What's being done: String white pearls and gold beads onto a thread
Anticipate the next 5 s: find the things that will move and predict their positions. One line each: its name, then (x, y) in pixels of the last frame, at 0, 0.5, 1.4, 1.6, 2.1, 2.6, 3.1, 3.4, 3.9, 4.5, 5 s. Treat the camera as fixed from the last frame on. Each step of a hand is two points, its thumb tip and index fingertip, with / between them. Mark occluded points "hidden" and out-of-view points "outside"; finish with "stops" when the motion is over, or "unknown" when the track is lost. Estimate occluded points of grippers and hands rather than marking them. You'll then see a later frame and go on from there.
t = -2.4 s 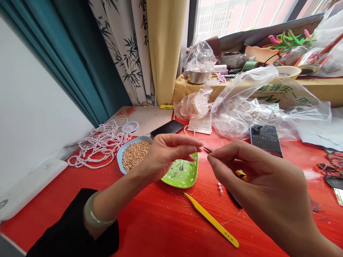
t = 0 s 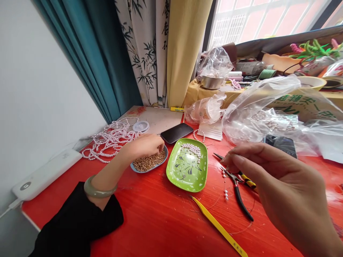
thread strung with pearls and gold beads: (225, 188) (228, 191) (236, 193) (238, 194) (240, 196) (241, 198) (235, 192) (232, 192) stops
white pearl: hidden hidden (206, 148) (217, 154) (216, 156) (220, 160) (220, 161) (217, 159) hidden hidden hidden
left hand: (157, 150)/(162, 154) (181, 147)/(183, 151) (209, 150)/(208, 144) (217, 156)/(216, 151) (217, 162)/(215, 153) (219, 166)/(223, 158) (222, 168)/(222, 158) (224, 170)/(219, 159) (221, 159)/(225, 156) (217, 156)/(226, 155) (203, 153)/(202, 157)
right hand: (227, 155)/(225, 155) (227, 154)/(225, 157) (227, 159)/(227, 166) (230, 165)/(227, 173) (229, 166)/(228, 176) (229, 167)/(226, 175) (221, 160)/(220, 166) (219, 161)/(218, 168) (214, 161)/(214, 167) (214, 161)/(210, 160) (212, 162)/(210, 170)

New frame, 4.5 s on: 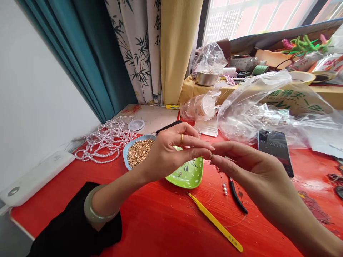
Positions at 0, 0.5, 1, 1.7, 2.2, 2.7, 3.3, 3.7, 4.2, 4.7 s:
thread strung with pearls and gold beads: (225, 188) (225, 189) (224, 189) (225, 189) (227, 190) (227, 190) (228, 190) (228, 190) (208, 172) (207, 171)
left hand: (211, 152)/(219, 151) (197, 150)/(197, 154) (152, 157)/(157, 155) (161, 144)/(159, 146) (156, 140)/(156, 139) (155, 154)/(160, 156) (154, 149)/(156, 149) (179, 152)/(175, 151) (198, 162)/(193, 153) (199, 158)/(193, 153)
right hand: (208, 157)/(204, 156) (206, 158)/(204, 166) (203, 160)/(202, 166) (202, 160)/(201, 167) (204, 161)/(201, 168) (204, 161)/(201, 169) (203, 161)/(201, 169) (206, 160)/(202, 170) (208, 170)/(205, 178) (214, 171)/(208, 178)

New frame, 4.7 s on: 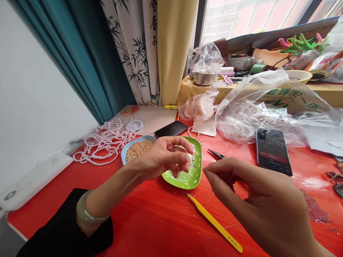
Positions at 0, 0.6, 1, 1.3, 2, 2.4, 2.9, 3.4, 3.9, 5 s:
thread strung with pearls and gold beads: (205, 171) (206, 171) (209, 168) (209, 167) (223, 188) (222, 189) (225, 190) (225, 190) (228, 191) (233, 195)
white pearl: hidden hidden hidden hidden hidden hidden hidden hidden (198, 136) (211, 146)
left hand: (196, 159)/(191, 154) (198, 155)/(192, 152) (200, 154)/(192, 153) (202, 153)/(194, 154) (192, 144)/(191, 149) (191, 157)/(195, 159) (192, 157)/(193, 161) (196, 157)/(196, 160) (200, 136)/(200, 136) (216, 153)/(209, 144)
right hand: (211, 171)/(206, 179) (213, 174)/(210, 182) (214, 170)/(212, 177) (216, 168)/(214, 178) (207, 152)/(206, 153) (213, 149)/(209, 151) (213, 153)/(211, 155) (213, 151)/(211, 155) (215, 152)/(216, 163) (227, 163)/(225, 175)

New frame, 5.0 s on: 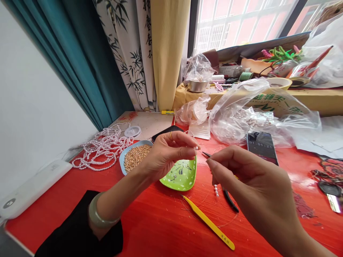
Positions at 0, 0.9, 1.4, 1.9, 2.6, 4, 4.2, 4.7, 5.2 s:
thread strung with pearls and gold beads: (216, 190) (217, 219) (217, 222) (220, 208) (210, 174) (212, 199) (210, 199) (180, 206) (204, 204)
blue dish of gold beads: (136, 158) (136, 158) (136, 158) (136, 158) (140, 159) (128, 205) stops
green dish of white pearls: (180, 171) (180, 171) (180, 171) (180, 171) (176, 164) (186, 193) stops
white pearl: (197, 148) (185, 169) hidden hidden hidden hidden hidden hidden hidden
left hand: (201, 154)/(194, 146) (186, 172)/(186, 171) (182, 179)/(187, 175) (154, 153)/(156, 151) (149, 154)/(149, 149) (149, 210)/(154, 207) (150, 201)/(153, 205) (158, 190)/(160, 193) (166, 224)/(167, 222)
right hand: (212, 162)/(209, 173) (182, 174)/(182, 177) unknown

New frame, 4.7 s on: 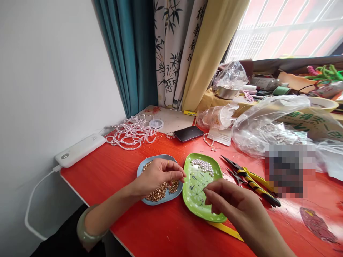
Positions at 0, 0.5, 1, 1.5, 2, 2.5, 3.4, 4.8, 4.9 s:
thread strung with pearls and gold beads: (206, 190) (232, 190) (233, 192) (234, 192) (233, 191) (238, 198) (245, 205) (227, 193) (227, 192)
left hand: (185, 174)/(185, 178) (205, 192)/(198, 195) (205, 192)/(198, 192) (206, 196)/(199, 192) (201, 188)/(197, 189) (180, 172)/(181, 174) (202, 166)/(200, 167) (224, 183)/(222, 177) (224, 185)/(223, 178)
right hand: (205, 190)/(204, 201) (213, 211)/(218, 231) (213, 212)/(215, 232) (207, 206)/(207, 221) (205, 198)/(205, 210) (232, 177)/(232, 190) (236, 177)/(237, 189) (227, 192)/(226, 205) (225, 191)/(225, 204)

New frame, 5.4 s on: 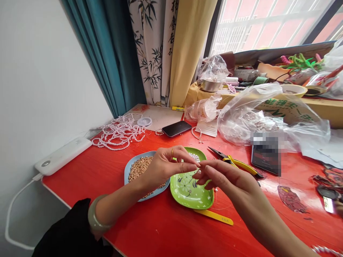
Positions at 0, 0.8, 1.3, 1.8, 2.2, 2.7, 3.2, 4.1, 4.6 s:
thread strung with pearls and gold beads: (215, 188) (217, 189) (214, 190) (213, 192) (213, 193) (200, 189) (199, 188) (196, 180) (200, 177)
left hand: (198, 169)/(199, 166) (181, 160)/(185, 162) (155, 180)/(161, 179) (158, 178)/(159, 180) (177, 159)/(178, 162) (191, 173)/(190, 170) (196, 178)/(192, 173) (191, 174)/(192, 164) (155, 163)/(155, 167)
right hand: (201, 168)/(194, 172) (207, 167)/(205, 173) (204, 169)/(204, 176) (204, 171)/(204, 176) (200, 174)/(200, 183) (197, 189)/(200, 202) (198, 189)/(200, 199) (193, 177)/(195, 188) (197, 171)/(199, 181)

